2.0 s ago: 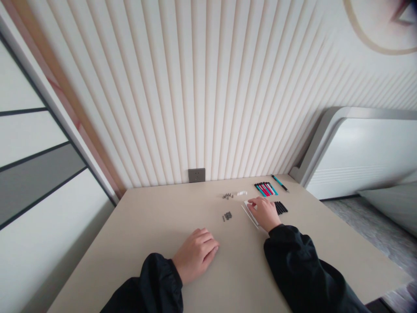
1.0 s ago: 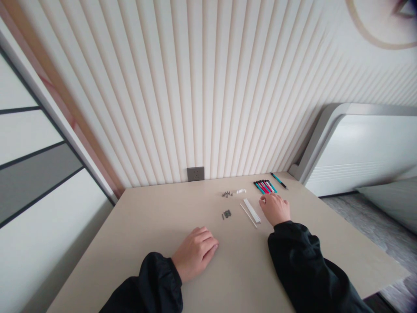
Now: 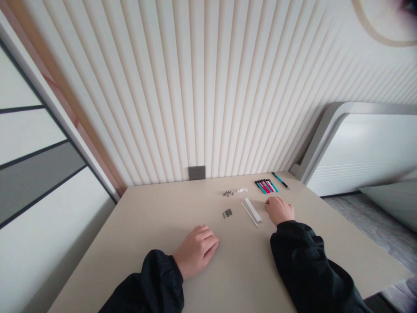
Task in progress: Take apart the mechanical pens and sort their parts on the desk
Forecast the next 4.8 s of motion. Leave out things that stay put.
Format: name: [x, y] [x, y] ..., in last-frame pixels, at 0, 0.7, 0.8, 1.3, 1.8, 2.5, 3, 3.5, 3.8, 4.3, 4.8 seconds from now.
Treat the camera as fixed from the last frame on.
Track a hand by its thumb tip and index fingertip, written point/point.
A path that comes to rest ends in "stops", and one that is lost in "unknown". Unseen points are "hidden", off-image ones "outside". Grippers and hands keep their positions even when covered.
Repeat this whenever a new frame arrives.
black pen grip section: [249, 211] [211, 226] stops
left hand: [217, 244]/[219, 248] [210, 232]/[212, 226] [210, 231]/[211, 228] [211, 231]/[210, 229] [208, 229]/[210, 226] [206, 222]/[210, 223] [209, 226]/[211, 225] stops
right hand: [269, 204]/[268, 206] [220, 223]/[219, 221] [219, 226]/[218, 222] [220, 224]/[217, 222] [217, 229]/[215, 235] [218, 227]/[213, 235] [216, 230]/[213, 236] [235, 211]/[232, 212] [233, 216]/[228, 212] [234, 215]/[230, 210] [234, 215]/[231, 215]

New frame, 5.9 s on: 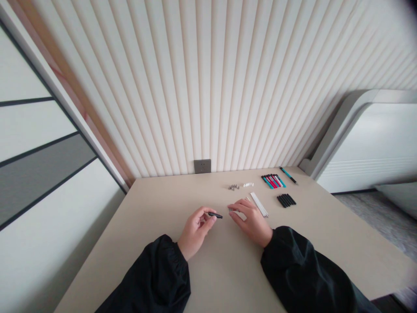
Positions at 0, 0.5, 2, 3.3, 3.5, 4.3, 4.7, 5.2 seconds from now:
white ink refill: [255, 209] [255, 209] [255, 209] [255, 209] [254, 207] [249, 203] [249, 200] [244, 202]
small metal spring: [230, 207] [226, 215] [235, 208] [224, 215] hidden hidden hidden hidden
right hand: [232, 213]/[228, 209] [227, 218]/[225, 219] [240, 210]/[238, 210] [226, 217]/[224, 214] [240, 205]/[237, 204] [253, 205]/[250, 206] [252, 206]/[246, 202] [249, 197]/[247, 199]

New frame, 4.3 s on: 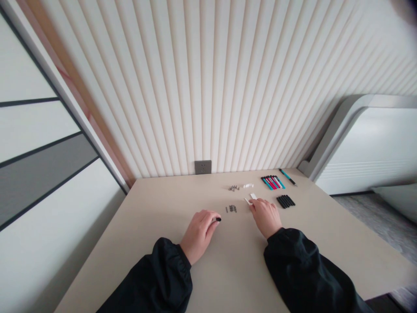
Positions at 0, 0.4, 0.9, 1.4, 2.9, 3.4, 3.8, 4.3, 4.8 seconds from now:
black pen grip section: [216, 220] [217, 220] [218, 219] [219, 220] [216, 220] [210, 217] [209, 211] [213, 207] [218, 210]
white ink refill: [249, 203] [249, 201] [245, 202] [239, 203] [215, 208] [207, 205] [201, 203] [202, 205] [206, 209]
silver cone pen tip: hidden hidden hidden hidden hidden hidden [229, 200] [224, 209] [225, 210]
left hand: [217, 223]/[220, 220] [217, 224]/[220, 221] [217, 224]/[220, 220] [218, 225]/[222, 222] [216, 218]/[218, 216] [211, 210]/[212, 211] [204, 206]/[207, 205] [207, 207]/[208, 205] [211, 213]/[213, 209]
right hand: [253, 206]/[250, 206] [252, 207]/[246, 203] [249, 197]/[247, 199] [245, 202]/[242, 204] [232, 204]/[227, 201] [236, 191]/[234, 192] [232, 199]/[231, 200] [227, 210]/[226, 210] [226, 211]/[223, 209]

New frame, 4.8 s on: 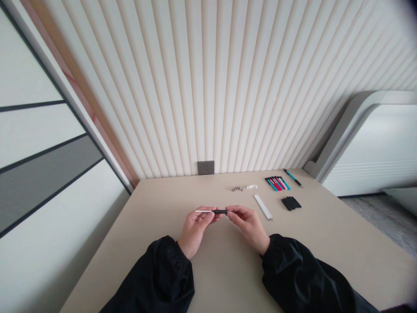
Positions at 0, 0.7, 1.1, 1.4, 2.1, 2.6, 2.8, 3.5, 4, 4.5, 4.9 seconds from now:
white ink refill: [208, 211] [210, 212] [214, 212] [213, 212] [210, 220] [209, 217] [210, 218] [209, 217] [211, 220] [211, 220] [208, 217]
left hand: [214, 214]/[216, 211] [213, 213]/[210, 211] [210, 216]/[215, 214] [214, 220]/[218, 211] [216, 223]/[219, 218] [214, 220]/[217, 217] [215, 221]/[218, 219] [215, 221]/[218, 217] [216, 222]/[219, 220] [216, 223]/[218, 221] [215, 220]/[214, 216]
right hand: [229, 213]/[226, 210] [228, 215]/[224, 213] [231, 213]/[227, 209] [229, 215]/[226, 212] [226, 222]/[224, 212] [226, 220]/[223, 217] [229, 216]/[226, 230] [228, 218]/[225, 216] [229, 218]/[230, 230] [229, 218]/[230, 232] [227, 219]/[227, 227]

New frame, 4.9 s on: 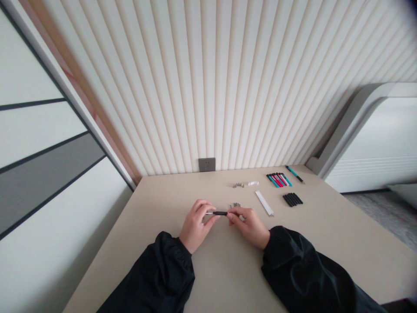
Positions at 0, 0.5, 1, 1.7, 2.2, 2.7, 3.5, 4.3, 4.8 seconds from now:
black pen grip section: [220, 213] [220, 212] [217, 220] [216, 225] [213, 217] hidden hidden [212, 219] [214, 218]
white ink refill: [210, 213] [211, 204] [215, 207] [213, 204] [209, 201] [207, 199] stops
teal pen barrel with black clicker: [272, 181] [272, 181] [272, 181] [261, 175] [228, 207] [224, 209] [223, 208] stops
small white plastic cam: hidden hidden hidden hidden hidden [250, 183] [245, 193] [237, 202] hidden
right hand: [229, 215]/[228, 223] [225, 220]/[225, 223] [272, 184]/[270, 182] [267, 181]/[265, 181] [241, 205]/[236, 203] [257, 185]/[252, 186] [250, 196]/[245, 194] [241, 207]/[236, 202] [233, 213]/[227, 210]

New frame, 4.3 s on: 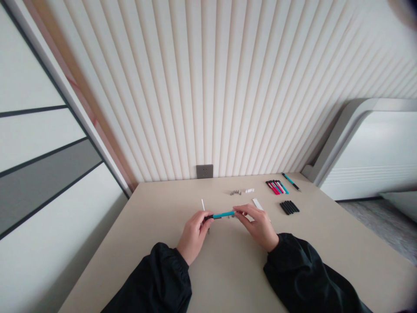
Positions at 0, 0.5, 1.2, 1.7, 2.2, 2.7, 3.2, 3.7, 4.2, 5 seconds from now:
black pen grip section: [208, 228] [211, 226] [228, 208] [242, 203] [242, 204] [233, 212] [231, 215] stops
white ink refill: [203, 206] [202, 206] [216, 202] [229, 203] [230, 206] hidden hidden hidden hidden hidden
teal pen barrel with black clicker: [220, 216] [220, 214] [214, 207] [210, 208] [212, 208] [213, 215] [211, 216] [211, 217] stops
left hand: [212, 220]/[214, 218] [212, 219]/[212, 216] [206, 215]/[209, 210] [202, 213]/[203, 211] [204, 213]/[204, 211] [209, 218]/[210, 214] [210, 219]/[210, 217] [210, 219]/[210, 218] stops
right hand: [238, 215]/[233, 210] [230, 221]/[224, 218] [235, 211]/[230, 209] [250, 204]/[246, 201] [249, 204]/[246, 202] [240, 212]/[236, 209] [238, 216]/[233, 213] [237, 217]/[232, 214] [238, 216]/[237, 226] [239, 214]/[235, 218]

